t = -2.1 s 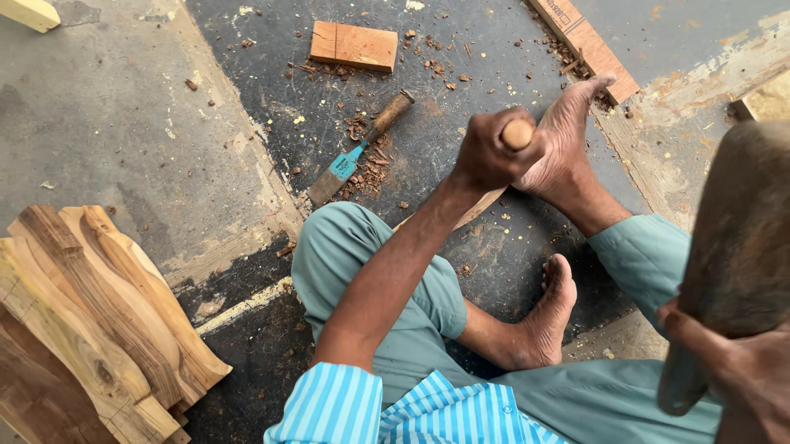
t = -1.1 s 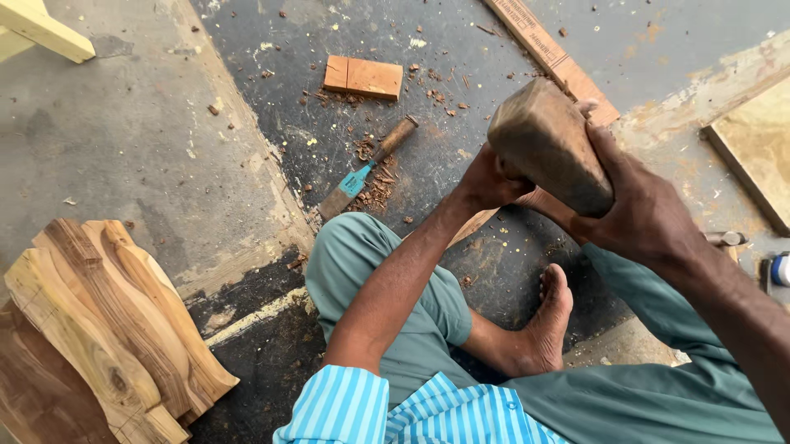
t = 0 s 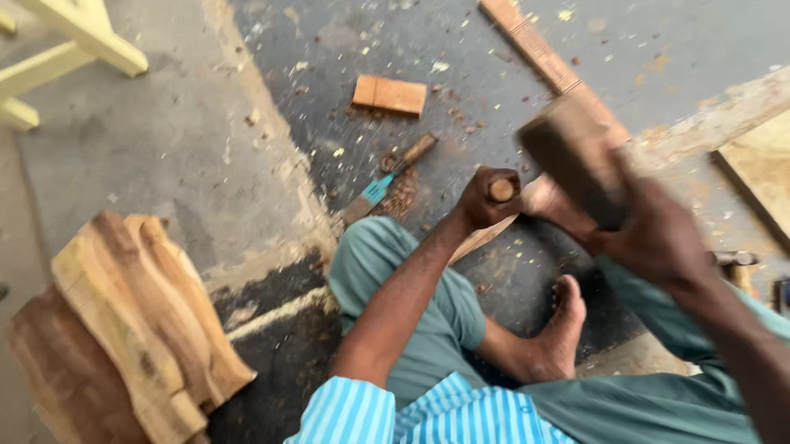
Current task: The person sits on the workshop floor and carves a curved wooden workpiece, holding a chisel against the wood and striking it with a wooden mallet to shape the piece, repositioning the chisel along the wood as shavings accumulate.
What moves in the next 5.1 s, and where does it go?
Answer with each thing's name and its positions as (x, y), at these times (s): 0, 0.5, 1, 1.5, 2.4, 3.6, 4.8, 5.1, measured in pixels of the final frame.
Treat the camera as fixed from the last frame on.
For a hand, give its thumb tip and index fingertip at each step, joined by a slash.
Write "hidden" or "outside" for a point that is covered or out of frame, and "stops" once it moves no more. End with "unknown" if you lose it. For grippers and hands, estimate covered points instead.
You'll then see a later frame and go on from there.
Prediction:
wooden mallet: (583, 170) (585, 163) (611, 157) (642, 239) (555, 293) (564, 288) (606, 146) (548, 204)
chisel with round wooden handle: (500, 191) (505, 188) (496, 200) (460, 244) (472, 170) (512, 221) (481, 190) (483, 189)
left hand: (530, 197)/(517, 192) (531, 196)/(522, 190) (528, 205)/(515, 196) (527, 218)/(518, 214) (506, 163)/(495, 166) (524, 218)/(515, 211) (506, 208)/(504, 195) (501, 208)/(502, 194)
right hand: (499, 177)/(571, 101) (532, 216)/(661, 126) (551, 219)/(654, 149) (611, 281)/(659, 220) (538, 332)/(558, 278) (548, 322)/(573, 266) (597, 212)/(632, 157) (571, 262)/(597, 178)

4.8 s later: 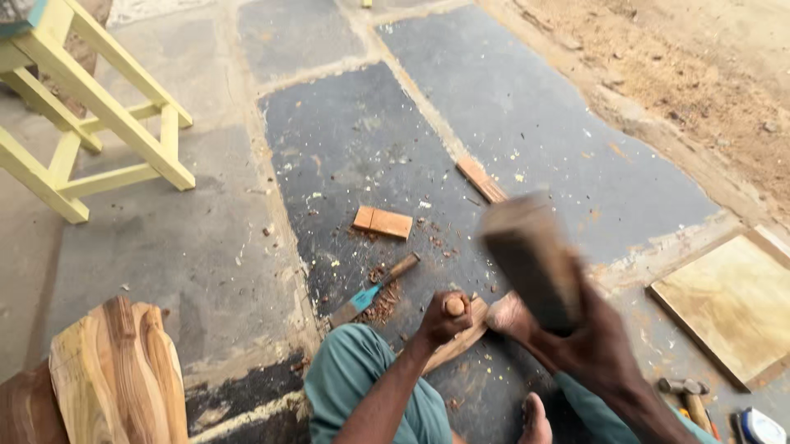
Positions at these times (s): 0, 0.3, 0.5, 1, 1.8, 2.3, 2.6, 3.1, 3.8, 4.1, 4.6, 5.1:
wooden mallet: (537, 271) (502, 317) (541, 361) (522, 426) (518, 417) (518, 420) (516, 420) (516, 419) (516, 418) (514, 419) (521, 420) (528, 421)
chisel with round wooden handle: (453, 307) (453, 305) (477, 288) (396, 377) (421, 305) (447, 336) (458, 313) (443, 314) (434, 283) (446, 308) (486, 295) (486, 290)
left hand: (474, 324)/(472, 312) (468, 322)/(469, 310) (495, 286)/(489, 283) (386, 394)/(395, 388) (455, 301)/(440, 294) (465, 324)/(456, 327) (464, 304)/(459, 307) (465, 310)/(455, 311) (452, 285)/(445, 281) (465, 300)/(460, 297) (503, 307)/(494, 280) (508, 309)/(504, 297)
right hand: (538, 324)/(557, 280) (527, 373)/(538, 297) (537, 412)/(564, 342) outside/(537, 400) outside/(531, 395) outside/(533, 400) outside/(533, 398) outside/(530, 396) outside/(528, 395) outside/(523, 395) outside/(524, 400) outside/(529, 409)

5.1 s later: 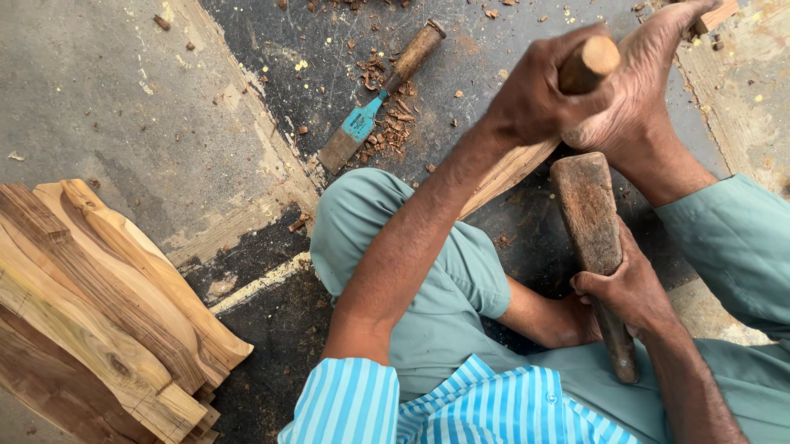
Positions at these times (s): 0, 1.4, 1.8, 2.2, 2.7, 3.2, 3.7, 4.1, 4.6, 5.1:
wooden mallet: (594, 234) hidden (668, 185) (607, 244) (613, 251) (623, 250) outside (698, 78) (688, 100) (589, 247)
chisel with round wooden handle: (585, 68) hidden hidden (653, 41) (599, 50) (583, 56) (587, 94) (600, 80) (598, 87) (636, 20)

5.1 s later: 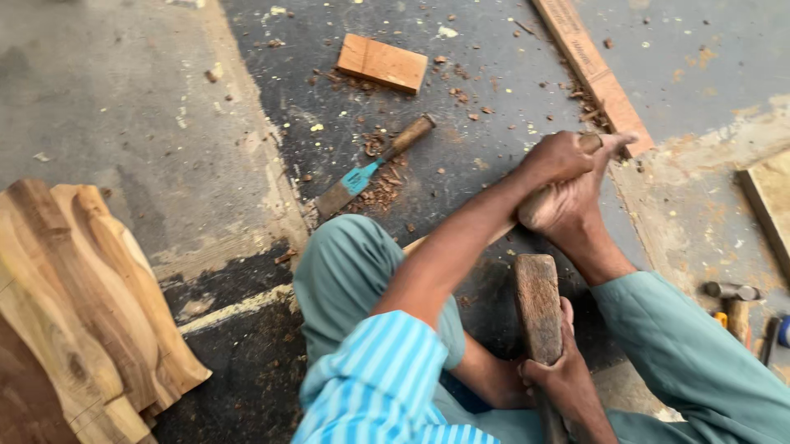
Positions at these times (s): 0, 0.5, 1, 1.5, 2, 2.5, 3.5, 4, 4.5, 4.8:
wooden mallet: (542, 327) (540, 330) (569, 329) (720, 197) (656, 205) (614, 215) (518, 315) (518, 316) (537, 317) (699, 384)
chisel with round wooden handle: (585, 144) (554, 163) (548, 177) (535, 197) (529, 199) (513, 200) (569, 163) (535, 164) (545, 187) (547, 193)
left hand: (598, 161)/(588, 163) (574, 185)/(571, 167) (558, 198)/(552, 188) (551, 213)/(554, 197) (545, 220)/(540, 205) (533, 213)/(511, 199) (564, 193)/(558, 182) (561, 188)/(548, 178) (556, 211)/(552, 200) (554, 213)/(551, 200)
right hand: (525, 366)/(561, 300) (523, 368)/(558, 298) (551, 366)/(583, 314) (621, 262)/(714, 172) (617, 262)/(754, 180) (623, 286)/(720, 200) (505, 353)/(531, 303) (505, 347)/(521, 324) (529, 352)/(542, 325) (645, 338)/(717, 314)

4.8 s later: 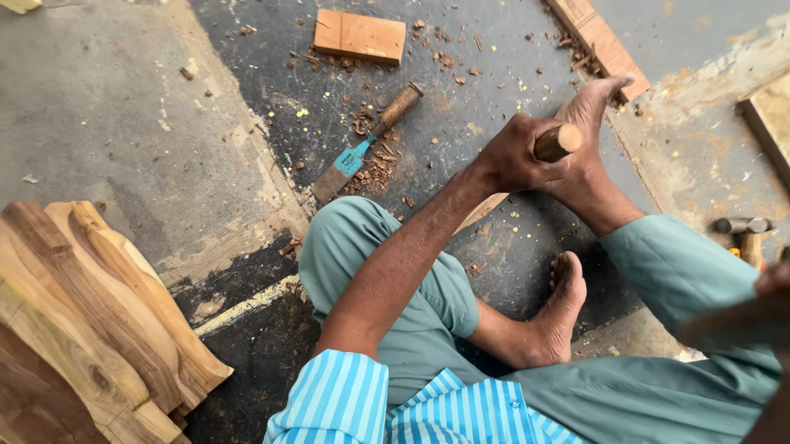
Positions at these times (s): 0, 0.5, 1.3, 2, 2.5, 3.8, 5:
wooden mallet: (741, 323) (709, 251) (661, 141) (535, 286) (535, 285) (788, 352) (781, 49)
chisel with round wooden handle: (555, 144) (544, 142) (513, 160) (578, 86) (536, 107) (564, 119) (553, 126)
left hand: (566, 165)/(561, 151) (552, 165)/(545, 155) (533, 179)/(528, 168) (586, 106)/(572, 110) (560, 138)/(547, 123) (581, 144)/(591, 105) (560, 150)/(557, 134)
right hand: (678, 283)/(754, 249) (504, 134)/(585, 53) (641, 239)/(735, 136) (533, 328)/(544, 276) (522, 313)/(533, 298) (674, 264)/(743, 221) (592, 206)/(659, 121)

